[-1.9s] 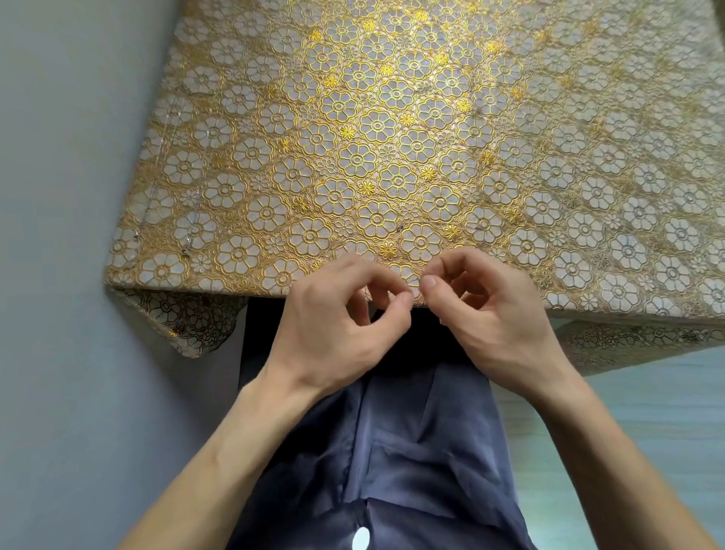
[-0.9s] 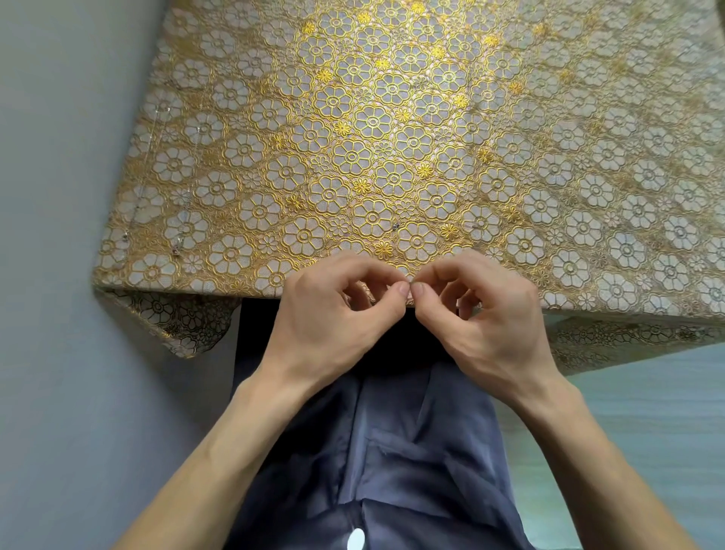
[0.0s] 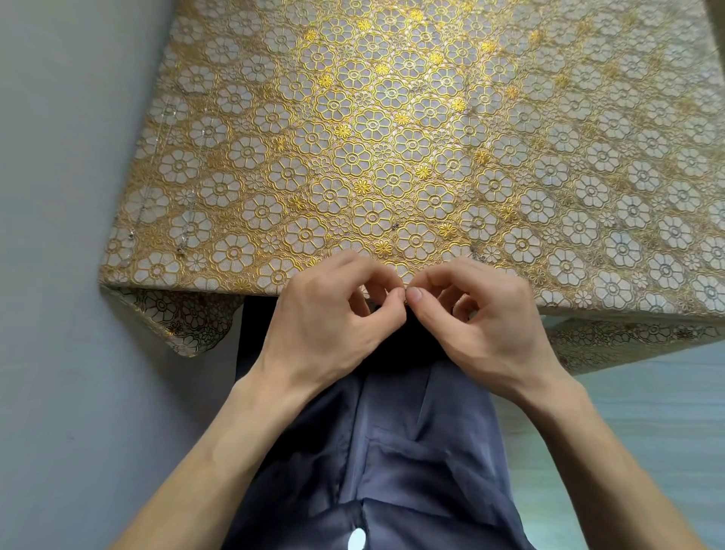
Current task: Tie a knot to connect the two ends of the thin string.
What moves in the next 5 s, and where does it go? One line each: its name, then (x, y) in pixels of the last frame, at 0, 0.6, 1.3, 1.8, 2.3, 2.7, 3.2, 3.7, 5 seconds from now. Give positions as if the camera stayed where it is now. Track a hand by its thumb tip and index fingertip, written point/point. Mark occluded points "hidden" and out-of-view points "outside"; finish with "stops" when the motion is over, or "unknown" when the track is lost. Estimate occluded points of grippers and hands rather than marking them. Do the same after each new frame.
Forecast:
thin silver string: (406, 290) (411, 287) (413, 290) (409, 291) (409, 294) (420, 296) (415, 290) (406, 290) (400, 320)
left hand: (400, 291)/(398, 290) (415, 283)/(409, 287) (412, 288)/(410, 289) (401, 293)/(400, 291) (405, 299)/(404, 302) (422, 301)/(422, 292) (411, 296)/(408, 297) (409, 294)/(407, 299) (395, 334)/(403, 338)
right hand: (411, 290)/(413, 290) (418, 280)/(417, 284) (419, 287)/(418, 290) (407, 290)/(412, 300) (413, 284)/(413, 295) (421, 297)/(424, 306) (419, 291)/(416, 302) (411, 290)/(407, 295) (411, 345)/(408, 350)

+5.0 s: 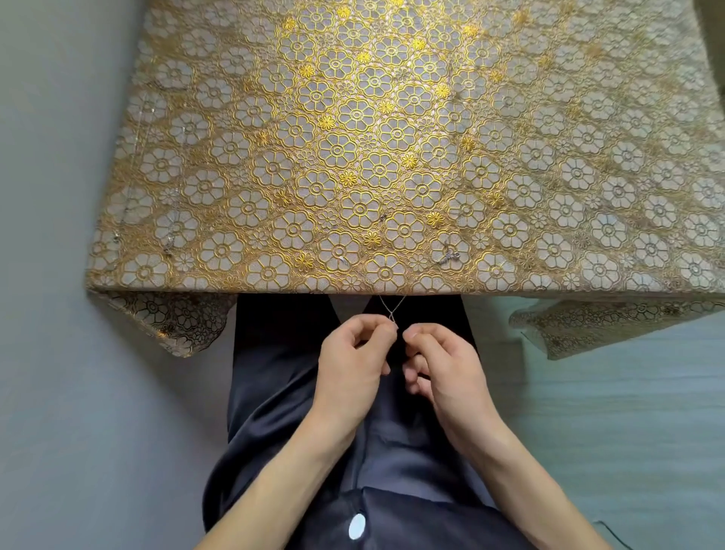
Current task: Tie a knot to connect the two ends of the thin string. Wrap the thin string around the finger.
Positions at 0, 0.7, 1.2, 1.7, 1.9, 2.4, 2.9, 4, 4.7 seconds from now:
thin silver string: (392, 311) (388, 312) (391, 312) (395, 308) (399, 305) (410, 292) (385, 257) (385, 295) (380, 299)
left hand: (388, 325)/(395, 328) (384, 327)/(390, 333) (383, 330)/(394, 331) (386, 330)/(395, 332) (397, 327)/(399, 330) (405, 286)/(410, 267) (373, 238)/(376, 237) (379, 310)/(381, 312) (381, 317)/(386, 317)
right hand: (404, 335)/(401, 340) (390, 323)/(381, 326) (396, 328)/(394, 327) (406, 322)/(402, 319) (407, 317)/(407, 314) (411, 299)/(415, 297) (408, 270)/(388, 269) (393, 307)/(391, 307) (397, 315)/(392, 310)

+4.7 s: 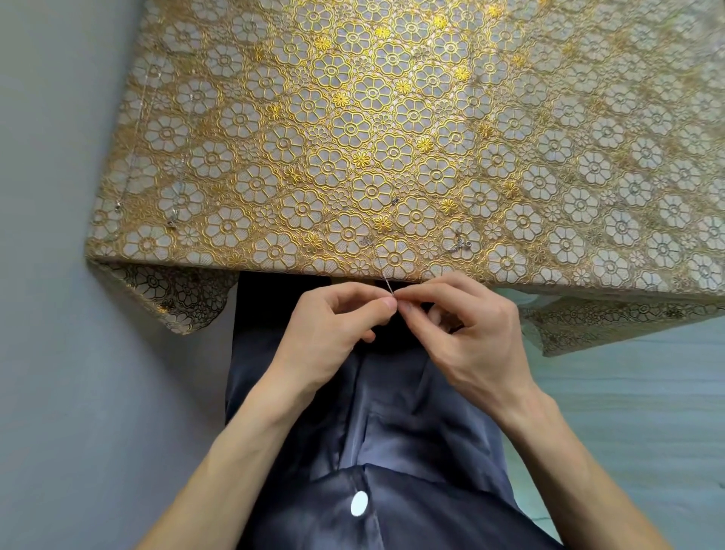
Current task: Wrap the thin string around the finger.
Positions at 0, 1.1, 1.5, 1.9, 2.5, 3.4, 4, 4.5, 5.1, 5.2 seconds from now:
thin silver string: (389, 285) (389, 290) (391, 293) (394, 294) (389, 293) (392, 295) (392, 295) (402, 300) (396, 294) (395, 295)
left hand: (388, 303)/(395, 303) (390, 306)/(395, 313) (395, 307)/(398, 312) (394, 312)/(395, 313) (393, 310)/(393, 311) (395, 314)/(392, 315) (396, 314)/(396, 316) (401, 308)/(403, 304) stops
right hand: (405, 301)/(401, 296) (407, 306)/(402, 303) (409, 308)/(408, 305) (414, 305)/(413, 302) (407, 305)/(406, 302) (408, 313)/(407, 315) (409, 312)/(410, 314) stops

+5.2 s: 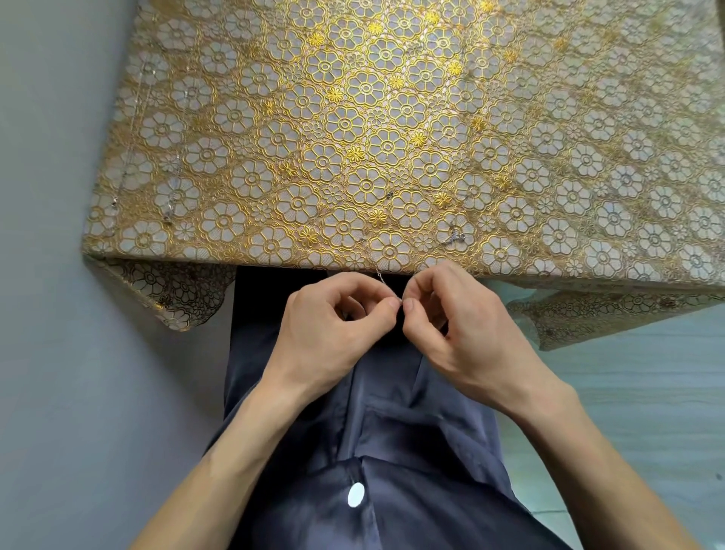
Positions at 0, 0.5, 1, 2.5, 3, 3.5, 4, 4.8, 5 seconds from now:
thin silver string: (390, 286) (387, 285) (387, 285) (403, 281) (396, 288) (396, 265) (402, 262) (397, 280) (395, 281)
left hand: (400, 302)/(395, 306) (396, 302)/(397, 305) (395, 301)/(394, 303) (395, 290)/(393, 293) (390, 292)/(391, 295) (397, 267)/(392, 273) (403, 256)/(400, 256) (392, 285)/(391, 288) (391, 286)/(388, 287)
right hand: (407, 301)/(409, 301) (399, 304)/(403, 300) (402, 303)/(404, 304) (411, 290)/(410, 295) (398, 293)/(403, 297) (397, 267)/(403, 280) (402, 253)/(404, 266) (399, 279)/(403, 279) (398, 282)/(401, 281)

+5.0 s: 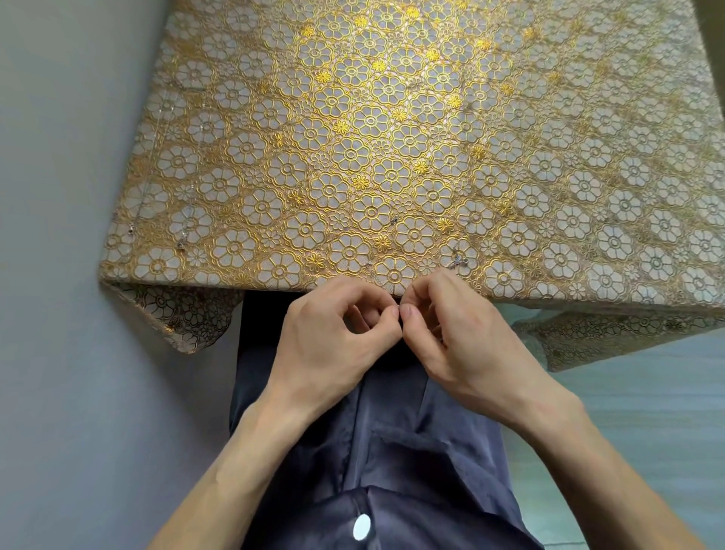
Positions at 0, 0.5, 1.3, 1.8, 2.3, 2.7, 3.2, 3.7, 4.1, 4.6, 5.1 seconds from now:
thin silver string: (400, 306) (399, 303) (402, 306) (401, 308) (399, 309) (401, 317) (400, 323) (404, 326) (402, 316) stops
left hand: (397, 311)/(393, 312) (397, 308)/(394, 306) (398, 310)/(397, 309) (398, 310)/(396, 304) (399, 311)/(400, 312) (400, 322)/(395, 314) (401, 325)/(397, 328) (403, 327)/(400, 329) (389, 311)/(385, 314) (404, 316)/(399, 317) (400, 314)/(395, 315)
right hand: (403, 307)/(406, 306) (402, 303)/(406, 316) (404, 307)/(412, 319) (403, 307)/(411, 319) (399, 305)/(404, 322) (406, 316)/(408, 317) (407, 323)/(406, 318) (405, 324)/(411, 333) (410, 314)/(415, 324) (406, 316)/(413, 321) (403, 312)/(411, 326)

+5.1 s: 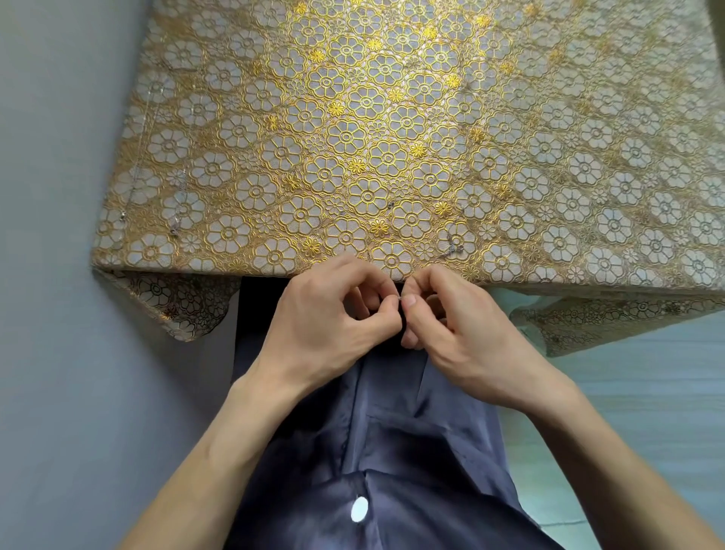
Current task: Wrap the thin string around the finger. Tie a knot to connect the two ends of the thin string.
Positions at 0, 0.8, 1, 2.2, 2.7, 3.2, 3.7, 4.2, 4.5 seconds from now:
thin silver string: (400, 296) (396, 293) (395, 294) (392, 299) (383, 288) (395, 172) (423, 82) (399, 175) (403, 75)
left hand: (397, 297)/(392, 299) (393, 295)/(390, 299) (394, 294)/(389, 293) (389, 302)/(386, 300) (381, 289)/(382, 290) (390, 153)/(384, 160) (378, 67)/(375, 78) (398, 151)/(390, 166) (402, 67)/(404, 68)
right hand: (400, 296)/(408, 310) (403, 292)/(404, 294) (401, 295)/(402, 297) (400, 297)/(403, 301) (390, 293)/(388, 292) (402, 182)/(412, 191) (468, 81)/(469, 96) (481, 176)/(475, 162) (535, 66)/(526, 48)

